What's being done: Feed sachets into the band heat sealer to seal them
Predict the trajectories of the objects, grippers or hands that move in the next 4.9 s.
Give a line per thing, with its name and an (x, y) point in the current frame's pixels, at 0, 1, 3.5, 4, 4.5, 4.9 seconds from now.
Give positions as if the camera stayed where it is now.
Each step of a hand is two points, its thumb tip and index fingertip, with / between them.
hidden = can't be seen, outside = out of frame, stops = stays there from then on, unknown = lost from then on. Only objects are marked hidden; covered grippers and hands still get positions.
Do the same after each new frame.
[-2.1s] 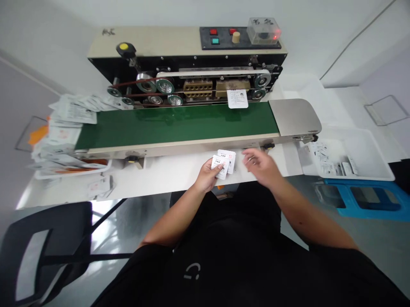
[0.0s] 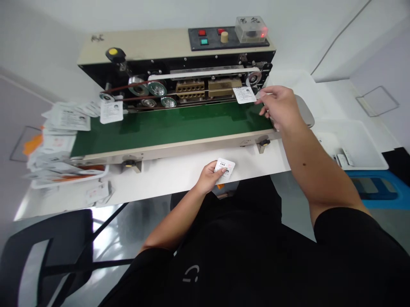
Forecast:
white sachet: (244, 95) (103, 117) (103, 117) (103, 117) (103, 117) hidden
white sachet: (224, 169) (273, 122) (131, 113) stops
small stack of white sachets: (343, 159) (343, 159) hidden hidden (250, 179) (232, 178)
left hand: (226, 169)/(226, 166) (227, 170)/(227, 166) (227, 168)/(226, 167) (228, 169)/(226, 168) (253, 188)/(249, 172) (235, 173)/(233, 173)
right hand: (259, 95)/(259, 96) (267, 133)/(268, 130) unknown

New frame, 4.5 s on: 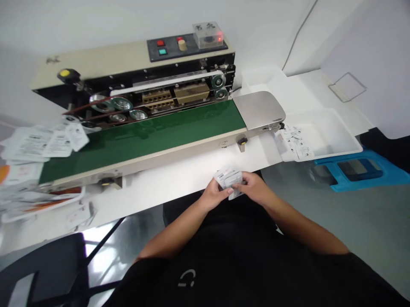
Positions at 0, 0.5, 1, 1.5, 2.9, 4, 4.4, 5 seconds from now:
small stack of white sachets: (229, 181) (213, 182) (204, 178) (192, 175) (195, 173) (192, 172) (185, 170) (187, 172)
white sachet: hidden (223, 203) (234, 209) (251, 170) (231, 92) (68, 138) stops
white sachet: hidden hidden hidden hidden hidden (201, 171) (213, 161) (246, 105)
left hand: (232, 189)/(230, 173) (216, 176)/(217, 176) (207, 176)/(209, 172) (196, 174)/(197, 168) (198, 172)/(200, 167) (200, 173)/(196, 164) (192, 170)/(193, 164) (194, 170)/(193, 165)
right hand: (231, 188)/(231, 182) (219, 200)/(217, 178) (237, 211)/(226, 201) (252, 169)/(246, 168) (234, 100)/(237, 92) (204, 178)/(206, 173) (216, 167)/(218, 169) (244, 119)/(251, 116)

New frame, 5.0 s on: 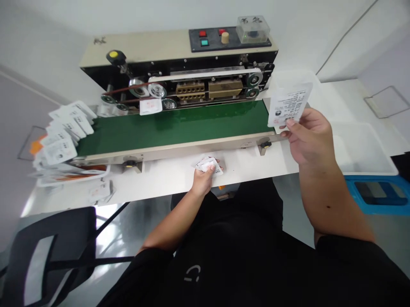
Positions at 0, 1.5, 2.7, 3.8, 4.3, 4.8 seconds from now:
white sachet: (290, 107) (273, 93) (107, 122) stops
white sachet: hidden hidden (216, 166) (240, 154) (239, 159) (253, 153)
right hand: (284, 121)/(290, 119) (277, 98)/(280, 96) (219, 174)/(220, 161) (237, 160)/(240, 156) (237, 162)/(239, 158) (248, 158)/(254, 154)

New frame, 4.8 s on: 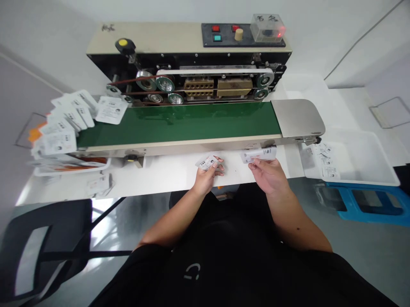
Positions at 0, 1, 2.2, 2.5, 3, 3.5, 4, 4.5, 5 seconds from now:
small stack of white sachets: (209, 163) (211, 164) (226, 165) (228, 166) (228, 165) (267, 142) (281, 97) (260, 96) (114, 107)
white sachet: (259, 154) (269, 94) (118, 108) stops
left hand: (216, 164)/(217, 159) (217, 165)/(217, 160) (228, 170)/(226, 164) (228, 171)/(226, 165) (225, 171)/(225, 166) (214, 166)/(222, 165) stops
right hand: (253, 160)/(259, 155) (270, 99)/(275, 100) (228, 169)/(227, 169) (229, 169)/(228, 172) (229, 169)/(228, 171) (264, 150)/(265, 148) (288, 102)/(287, 100) (271, 94)/(270, 95) unknown

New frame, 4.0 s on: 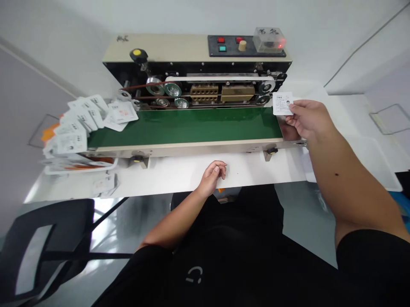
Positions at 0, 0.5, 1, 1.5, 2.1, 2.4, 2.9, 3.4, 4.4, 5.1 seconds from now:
small stack of white sachets: (283, 103) (262, 101) (127, 115) stops
stack of white sachets: hidden hidden (321, 156) (321, 156) (323, 149) (332, 148) (339, 144) (234, 165) (227, 163) (228, 165)
white sachet: hidden hidden hidden hidden hidden hidden hidden hidden (302, 145) (293, 102)
left hand: (217, 167)/(225, 167) (217, 167)/(224, 167) (217, 166)/(224, 166) (220, 167)/(225, 166) (222, 167)/(225, 167) (223, 168)/(225, 167) (234, 178)/(234, 171) (226, 168)/(229, 161) stops
right hand: (289, 108)/(288, 105) (273, 100)/(272, 101) unknown

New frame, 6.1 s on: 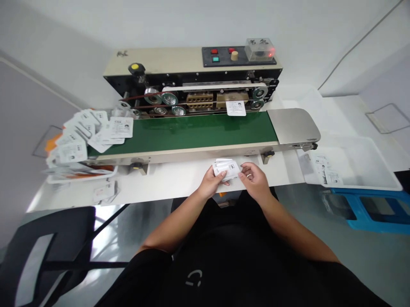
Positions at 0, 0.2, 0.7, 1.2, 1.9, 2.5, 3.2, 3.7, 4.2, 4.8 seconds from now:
white sachet: hidden hidden (236, 171) (246, 169) (264, 164) (281, 106) (249, 107) stops
white sachet: hidden hidden hidden hidden hidden hidden hidden (234, 174) (239, 176) (243, 169)
left hand: (226, 172)/(225, 167) (228, 173)/(225, 166) (231, 175)/(227, 167) (231, 175)/(227, 167) (231, 175)/(227, 168) (230, 175)/(227, 168) (230, 175)/(227, 167) (231, 176)/(228, 169) (234, 180)/(229, 170) (233, 180)/(229, 170)
right hand: (238, 174)/(240, 170) (234, 175)/(236, 175) (239, 174)/(241, 174) (253, 167)/(252, 168) (260, 168)/(261, 166) (285, 113)/(285, 110) (264, 116)/(266, 115) (237, 177)/(237, 176) (244, 170)/(245, 173) (252, 166)/(251, 167)

